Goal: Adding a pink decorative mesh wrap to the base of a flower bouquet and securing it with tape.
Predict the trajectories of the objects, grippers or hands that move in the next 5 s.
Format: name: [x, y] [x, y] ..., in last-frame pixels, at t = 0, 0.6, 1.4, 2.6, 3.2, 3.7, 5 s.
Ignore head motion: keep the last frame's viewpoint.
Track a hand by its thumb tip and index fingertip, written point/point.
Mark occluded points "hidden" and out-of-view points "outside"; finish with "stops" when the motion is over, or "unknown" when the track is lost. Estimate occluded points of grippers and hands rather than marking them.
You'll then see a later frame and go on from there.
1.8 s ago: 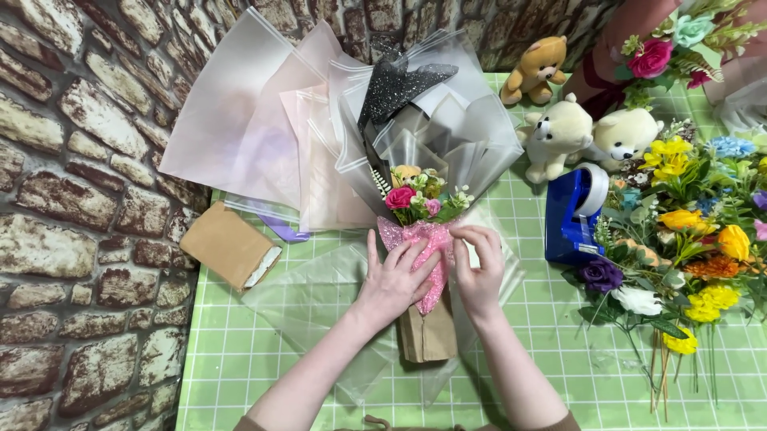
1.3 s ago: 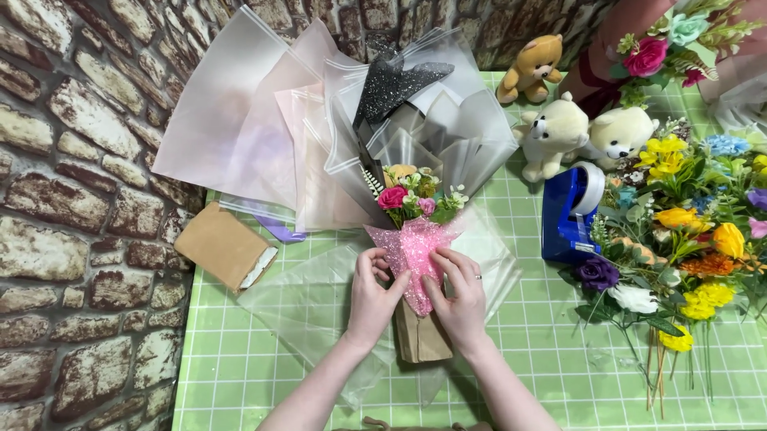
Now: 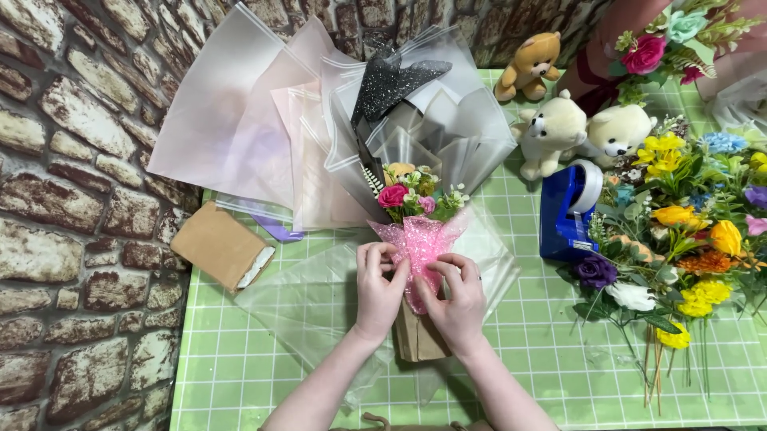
left hand: [407, 262]/[394, 251] [418, 259]/[415, 254] [427, 271]/[428, 267] [435, 288]/[437, 265] [440, 287]/[438, 267] [440, 288]/[438, 268] [436, 295]/[440, 264]
right hand: [417, 275]/[430, 266] [433, 273]/[438, 271] [430, 270]/[434, 272] [443, 251]/[438, 228] [442, 201]/[445, 197] [448, 229]/[453, 229] [600, 258]/[622, 220]

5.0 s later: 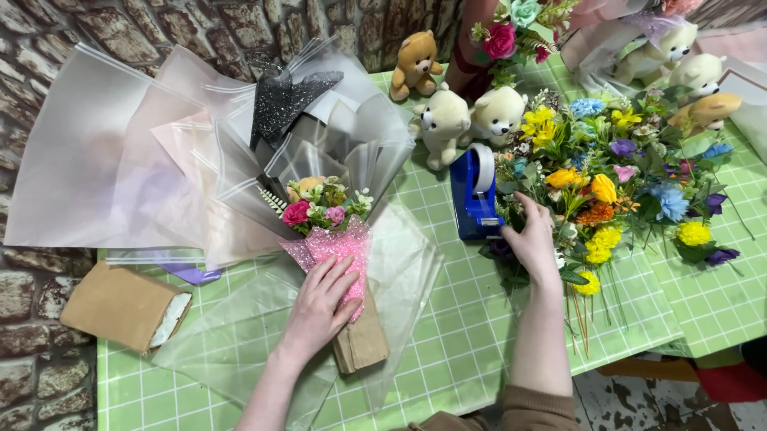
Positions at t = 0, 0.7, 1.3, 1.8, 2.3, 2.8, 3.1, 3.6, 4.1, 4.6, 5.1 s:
strip of clear tape: hidden hidden hidden [492, 234] [486, 250] [481, 247] [480, 246] [473, 250] [398, 263] [363, 266] [354, 264]
right hand: [504, 231]/[515, 192] [489, 200]/[489, 202] [483, 206]/[487, 207] [496, 236]/[498, 239] [479, 255]/[481, 257] [479, 252]/[480, 257] [479, 251]/[480, 256] [473, 253]/[473, 258] [400, 259]/[399, 257] [364, 271]/[364, 271] [353, 268]/[356, 269]

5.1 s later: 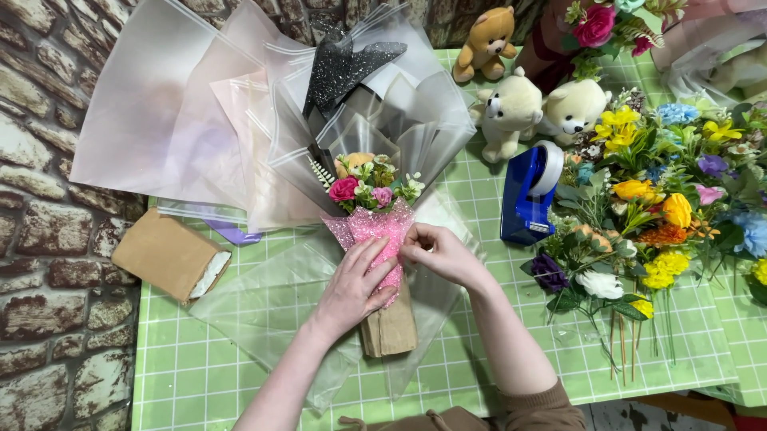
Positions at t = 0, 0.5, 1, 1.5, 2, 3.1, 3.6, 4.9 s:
right hand: [397, 254]/[400, 256] [393, 252]/[405, 253] [411, 248]/[409, 250] [404, 247]/[403, 248] [398, 252]/[402, 238] [420, 205]/[422, 200] [531, 207]/[534, 209] [507, 267]/[505, 274]

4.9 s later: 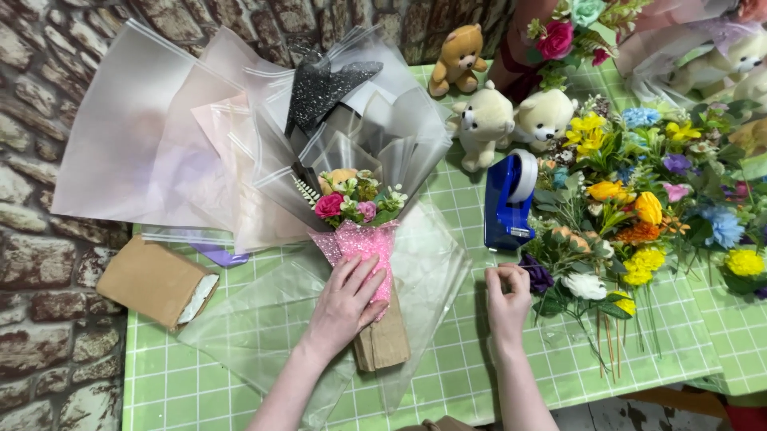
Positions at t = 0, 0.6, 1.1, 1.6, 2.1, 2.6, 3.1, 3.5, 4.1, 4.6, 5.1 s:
pink glitter mesh wrap: [363, 256] [362, 258] [357, 266] [357, 266] [357, 266] [357, 265] [353, 266] stops
strip of clear tape: [490, 265] [390, 268] [361, 267] [363, 265] [360, 262] [362, 263] [350, 263] [350, 265] [335, 266] hidden hidden
left hand: [387, 302]/[383, 269] [376, 278]/[380, 263] [351, 260]/[346, 242] [343, 266]/[336, 258] [341, 265]/[334, 256] [343, 265]/[340, 258] [333, 265]/[330, 257] [334, 268]/[331, 258] [329, 267]/[319, 242] [323, 265]/[313, 230] [320, 269]/[318, 225]
right hand: [491, 272]/[489, 279] [400, 265]/[395, 267] [376, 280]/[372, 278] [381, 271]/[380, 254] [375, 263]/[376, 258] [380, 264]/[381, 263] [366, 269]/[384, 261] [369, 267]/[366, 263] [351, 279]/[346, 278] [343, 281]/[348, 271] [344, 258]/[336, 251]

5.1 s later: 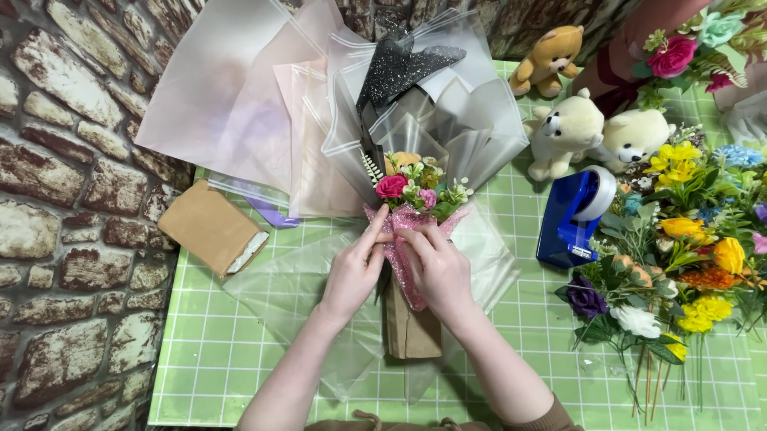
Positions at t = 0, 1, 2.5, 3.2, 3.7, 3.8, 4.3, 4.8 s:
left hand: [377, 250]/[387, 205] [383, 248]/[402, 210] [407, 242]/[406, 231] [386, 242]/[387, 255] [389, 254]/[390, 253] [390, 257]/[386, 257] [407, 262]/[401, 251] [424, 271]/[425, 254]
right hand: [405, 243]/[398, 235] [403, 245]/[404, 247] [407, 248]/[409, 248] [397, 254]/[396, 253] [403, 252]/[394, 246] [406, 250]/[394, 242] [409, 250]/[394, 240] [452, 243]/[428, 230]

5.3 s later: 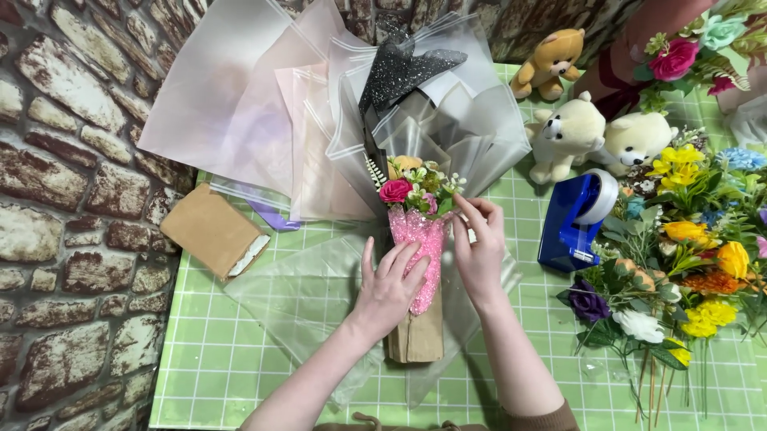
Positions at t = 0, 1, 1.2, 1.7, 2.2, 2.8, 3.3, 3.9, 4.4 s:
strip of clear tape: hidden hidden hidden hidden hidden [600, 246] [577, 267] [506, 264] [434, 257]
left hand: [427, 276]/[427, 260] [426, 276]/[422, 234] [426, 274]/[412, 226] [417, 282]/[415, 234] [419, 284]/[420, 239] stops
right hand: [459, 218]/[457, 195] [464, 231]/[464, 223] [454, 230]/[461, 206] [435, 244]/[425, 222] [599, 241]/[604, 243] [600, 254]/[599, 259] [575, 271]/[575, 275] [515, 257]/[512, 256] [434, 261]/[430, 260]

